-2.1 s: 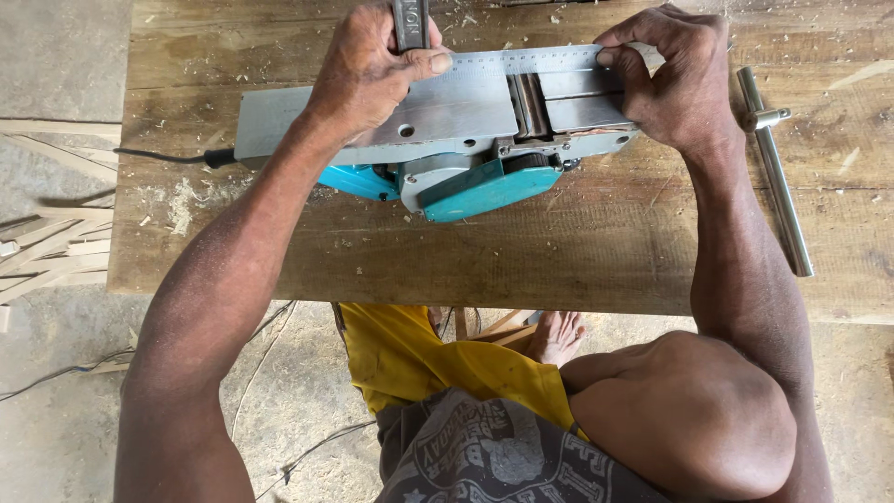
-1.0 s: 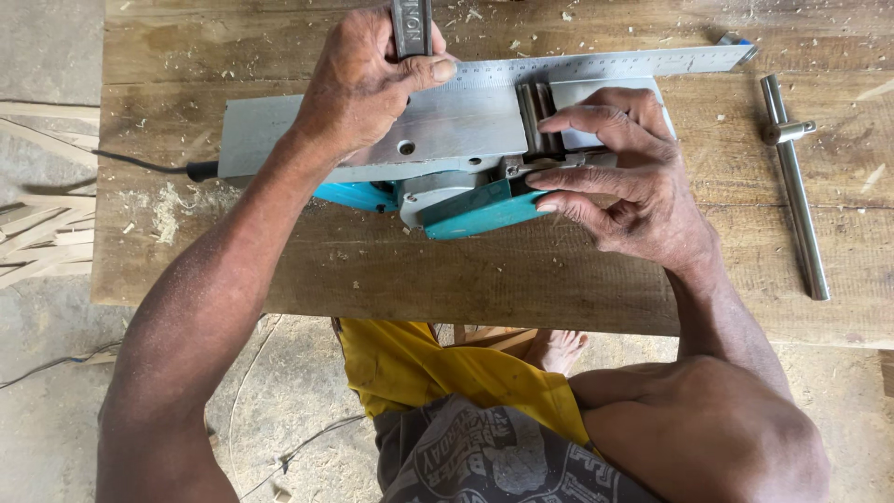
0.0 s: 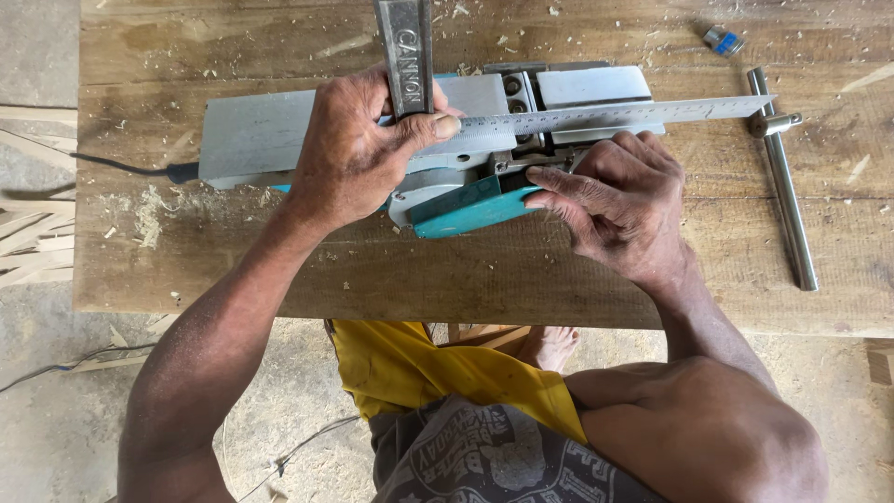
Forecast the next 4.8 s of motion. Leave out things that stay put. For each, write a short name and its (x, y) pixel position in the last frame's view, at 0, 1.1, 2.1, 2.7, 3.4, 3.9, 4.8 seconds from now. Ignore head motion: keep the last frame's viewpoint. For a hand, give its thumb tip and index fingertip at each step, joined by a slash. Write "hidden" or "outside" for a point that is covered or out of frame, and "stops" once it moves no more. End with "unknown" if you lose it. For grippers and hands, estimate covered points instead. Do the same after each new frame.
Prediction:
steel try square: (528, 123) (527, 125) (483, 11) (481, 26) (476, 42) stops
small metal socket with blue band: (722, 41) (722, 41) (722, 41) (697, 1) (621, 6) (484, 76) (471, 60)
left hand: (450, 127)/(441, 121) (446, 131)/(434, 123) outside (394, 46)/(381, 57) (510, 188)/(511, 166) (508, 193)/(518, 171) (508, 198)/(521, 177)
right hand: (531, 213)/(536, 180) (547, 201)/(527, 178) (645, 118)/(639, 114) (679, 27)/(682, 14) (648, 11)/(630, 8) (530, 70)/(526, 60) (503, 41)/(530, 37)

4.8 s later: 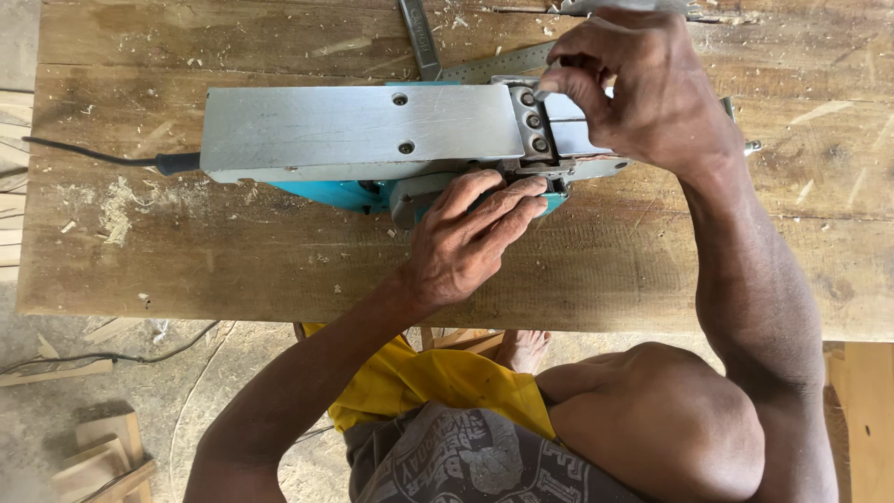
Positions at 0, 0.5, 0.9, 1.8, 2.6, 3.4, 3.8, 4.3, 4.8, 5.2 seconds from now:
small metal socket with blue band: (543, 89) hidden hidden hidden hidden (611, 100) (610, 122) (614, 130) (617, 127) (598, 126)
left hand: (524, 218)/(541, 199) (530, 225)/(548, 206) (543, 233)/(556, 210) (563, 84)/(555, 82) (547, 168)/(541, 121) (547, 195)/(540, 137) (544, 195)/(528, 134) (541, 198)/(528, 131) (542, 202)/(529, 135) (540, 200)/(529, 125)
right hand: (539, 69)/(562, 69) (535, 85)/(562, 87) (538, 91)/(561, 89) (584, 89)/(578, 110) (552, 101)/(561, 90) (567, 134)/(581, 122) (551, 148)/(591, 142) (551, 144)/(595, 150) (557, 157)/(570, 141) (545, 154)/(581, 145)

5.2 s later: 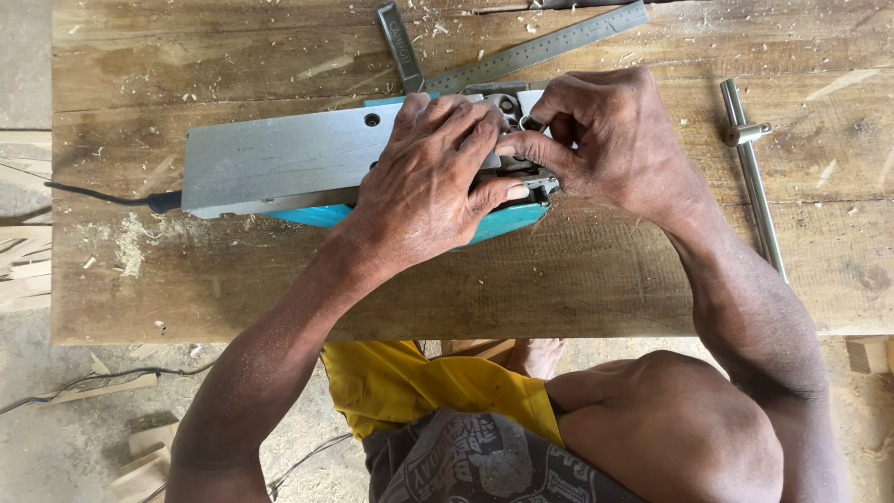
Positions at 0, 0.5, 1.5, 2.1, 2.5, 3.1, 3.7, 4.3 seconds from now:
steel try square: (494, 64) (494, 64) (501, 58) (500, 56) (520, 107) (517, 104) (525, 102) (519, 108)
small metal socket with blue band: (531, 123) (527, 78) (582, 102) (650, 215) hidden hidden (595, 240) (589, 242)
left hand: (513, 196)/(494, 119) (516, 199)/(501, 138) (420, 23)/(405, 34) (412, 3)/outside (418, 48)/(401, 11) (417, 77)/(411, 31) (425, 79)/(412, 55) (426, 81)/(415, 47)
right hand: (510, 149)/(548, 135) (522, 89)/(517, 74) (610, 80)/(590, 84) (605, 207)/(589, 208) (528, 245)/(538, 199) (531, 240)/(540, 200) (536, 245)/(535, 209) (541, 237)/(527, 210)

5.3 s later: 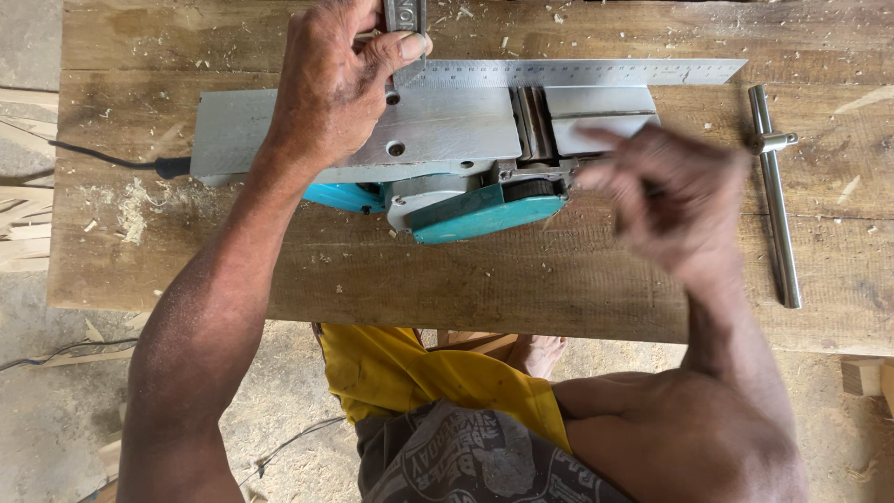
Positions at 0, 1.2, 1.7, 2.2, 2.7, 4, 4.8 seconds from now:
steel try square: (520, 73) (518, 70) (520, 71) (519, 71) (523, 67) (522, 65) (533, 106)
small metal socket with blue band: hidden (667, 69) (666, 71) (663, 73) (698, 109) (611, 211) (609, 199)
left hand: (419, 41)/(409, 18) (419, 46)/(407, 35) (426, 46)/(410, 34) (429, 41)/(407, 38) (430, 44)/(407, 41) (419, 30)/(408, 21) (419, 84)/(403, 77)
right hand: (583, 160)/(573, 137) (618, 59)/(612, 63) (622, 56)/(613, 60) (630, 56)/(613, 61) (638, 72)/(629, 75) (539, 216)/(538, 178) (541, 200)/(535, 166)

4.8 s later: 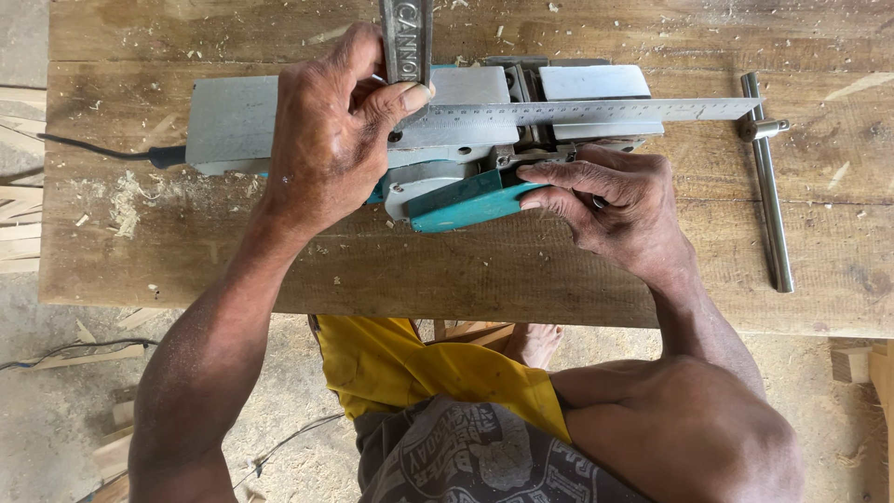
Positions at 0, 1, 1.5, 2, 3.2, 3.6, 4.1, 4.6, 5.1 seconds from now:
steel try square: (528, 113) (523, 117) (547, 128) (674, 63) (574, 77) stops
small metal socket with blue band: (598, 201) (594, 201) hidden hidden hidden hidden hidden hidden (625, 133)
teal and silver electric planer: (425, 140) (425, 140) (425, 140) (415, 153) (399, 155) stops
left hand: (420, 90)/(405, 84) (419, 88)/(408, 78) (433, 92)/(434, 60) (486, 68)/(474, 84) (490, 90)/(488, 85) (493, 86)/(486, 85) (495, 85)/(490, 83) (498, 87)/(498, 78) (508, 104)/(492, 91)
right hand: (533, 203)/(528, 170) (529, 202)/(522, 173) (596, 151)/(624, 112) (706, 157)/(719, 146) (523, 149)/(513, 139) (528, 153)/(514, 145) (529, 151)/(517, 145) (535, 150)/(522, 145) (634, 117)/(608, 116)

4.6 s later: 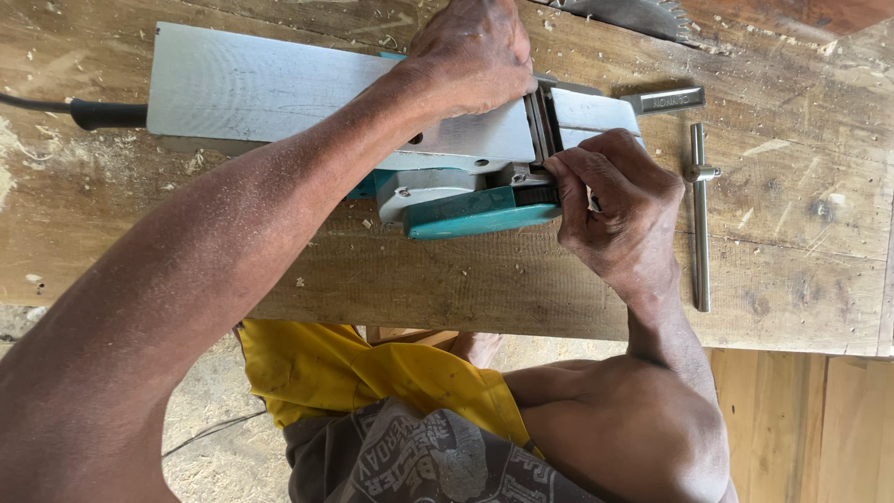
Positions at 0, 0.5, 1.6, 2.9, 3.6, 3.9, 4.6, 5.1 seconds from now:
small metal socket with blue band: hidden (655, 170) (547, 119) (614, 189) hidden hidden hidden hidden
left hand: (521, 84)/(520, 74) (533, 106)/(517, 88) (504, 84)/(513, 84) (511, 84)/(517, 75) (501, 90)/(518, 86) (502, 92)/(512, 91) (522, 102)/(513, 94) (523, 116)/(515, 98)
right hand: (566, 167)/(558, 160) (668, 157)/(643, 150) (528, 138)/(544, 106) (561, 163)/(563, 155) (553, 164)/(553, 153) (561, 165)/(554, 155) stops

